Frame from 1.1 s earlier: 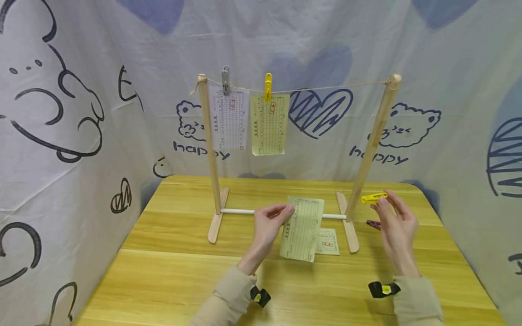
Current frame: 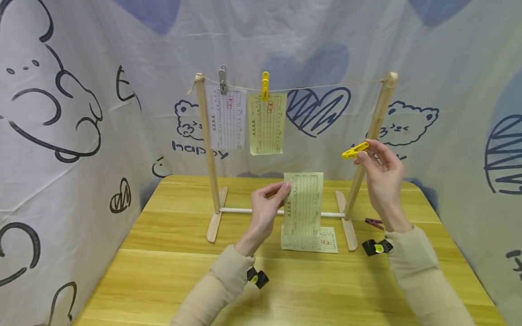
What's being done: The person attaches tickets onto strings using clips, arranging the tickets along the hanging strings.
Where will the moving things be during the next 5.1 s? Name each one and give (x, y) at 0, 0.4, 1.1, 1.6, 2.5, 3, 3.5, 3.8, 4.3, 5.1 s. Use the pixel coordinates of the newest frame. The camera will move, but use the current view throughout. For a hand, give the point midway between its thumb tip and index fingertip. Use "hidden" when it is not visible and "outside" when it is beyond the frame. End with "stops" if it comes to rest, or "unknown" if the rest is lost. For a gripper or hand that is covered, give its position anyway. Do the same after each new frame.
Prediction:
pale yellow paper ticket: (303, 205) (304, 197) (303, 178) (301, 167) (303, 149) (307, 141) (310, 139) (310, 135) stops
yellow plastic clip: (356, 150) (350, 138) (344, 111) (344, 89) (333, 67) (328, 61) (319, 63) (316, 66) (316, 68) (314, 74)
left hand: (287, 183) (286, 176) (284, 157) (282, 147) (284, 130) (288, 123) (291, 117) (290, 114) stops
right hand: (354, 147) (348, 136) (344, 107) (344, 86) (334, 62) (328, 55) (317, 59) (313, 61) (312, 62) (310, 66)

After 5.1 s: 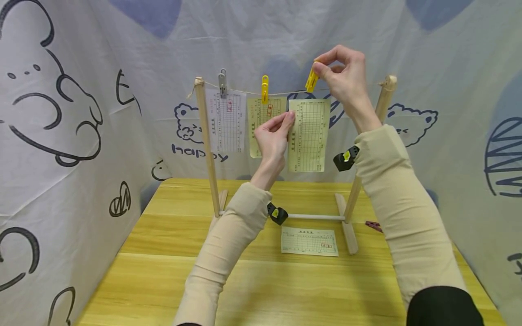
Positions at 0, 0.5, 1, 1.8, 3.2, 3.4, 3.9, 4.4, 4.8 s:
yellow plastic clip: (313, 77) (313, 79) (311, 82) (311, 87) (309, 90) stops
right hand: (309, 70) (308, 71) (305, 74) (304, 79) (303, 83) stops

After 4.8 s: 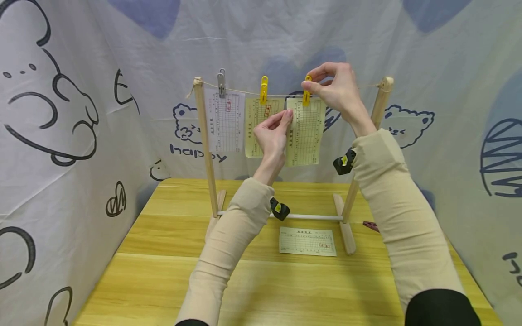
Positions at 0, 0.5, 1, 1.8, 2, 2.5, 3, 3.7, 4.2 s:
left hand: (288, 112) (288, 112) (286, 114) (283, 122) (282, 123) (282, 129) (280, 140) (278, 158) (275, 171)
right hand: (301, 86) (300, 86) (300, 86) (300, 86) (301, 86) (301, 85) (302, 85) (306, 88) (315, 94)

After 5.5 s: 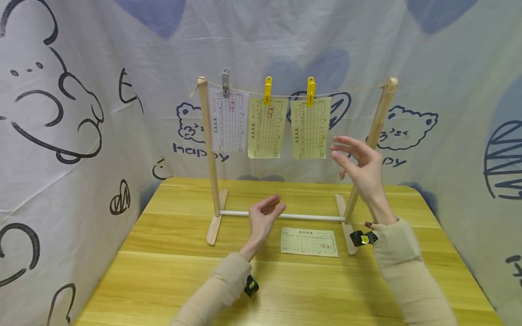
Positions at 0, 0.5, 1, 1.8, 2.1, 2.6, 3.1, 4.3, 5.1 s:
pale yellow paper ticket with red stamp: (309, 242) (309, 242) (309, 242) (309, 242) (309, 242) (309, 242) (309, 242) (302, 242) (297, 240)
left hand: (279, 198) (280, 207) (282, 212) (299, 223) (302, 225) (305, 228) (303, 228) (300, 232) (297, 232)
right hand: (329, 148) (334, 167) (341, 185) (364, 211) (367, 216) (373, 221) (370, 223) (369, 228) (366, 229)

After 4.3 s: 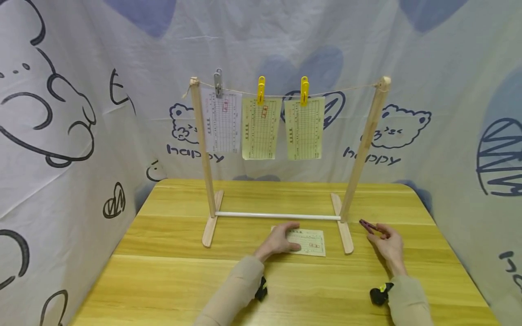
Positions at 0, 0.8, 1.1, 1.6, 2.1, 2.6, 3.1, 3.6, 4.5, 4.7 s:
pale yellow paper ticket with red stamp: (298, 242) (293, 240) (292, 240) (292, 242) (291, 242) (291, 241) (287, 244) stops

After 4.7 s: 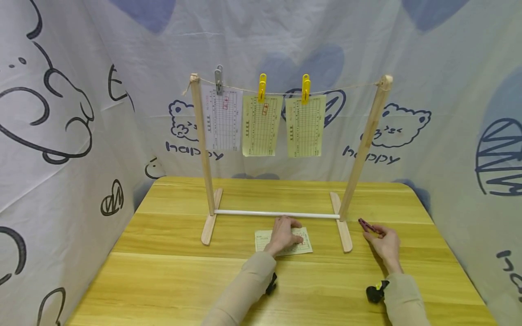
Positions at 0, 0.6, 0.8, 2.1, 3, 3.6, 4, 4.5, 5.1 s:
pale yellow paper ticket with red stamp: (284, 242) (284, 242) (284, 242) (283, 242) (282, 246) (288, 242) (293, 242) (299, 235) (304, 226)
dark purple plastic clip: (368, 225) (368, 225) (368, 225) (369, 226) (371, 223) (373, 216) (372, 211) (374, 203) (372, 194)
left hand: (298, 230) (299, 230) (299, 230) (298, 229) (295, 225) (297, 218) (299, 214) (298, 205) (299, 197)
right hand: (362, 227) (361, 227) (362, 227) (363, 226) (366, 221) (370, 212) (371, 204) (373, 196) (373, 189)

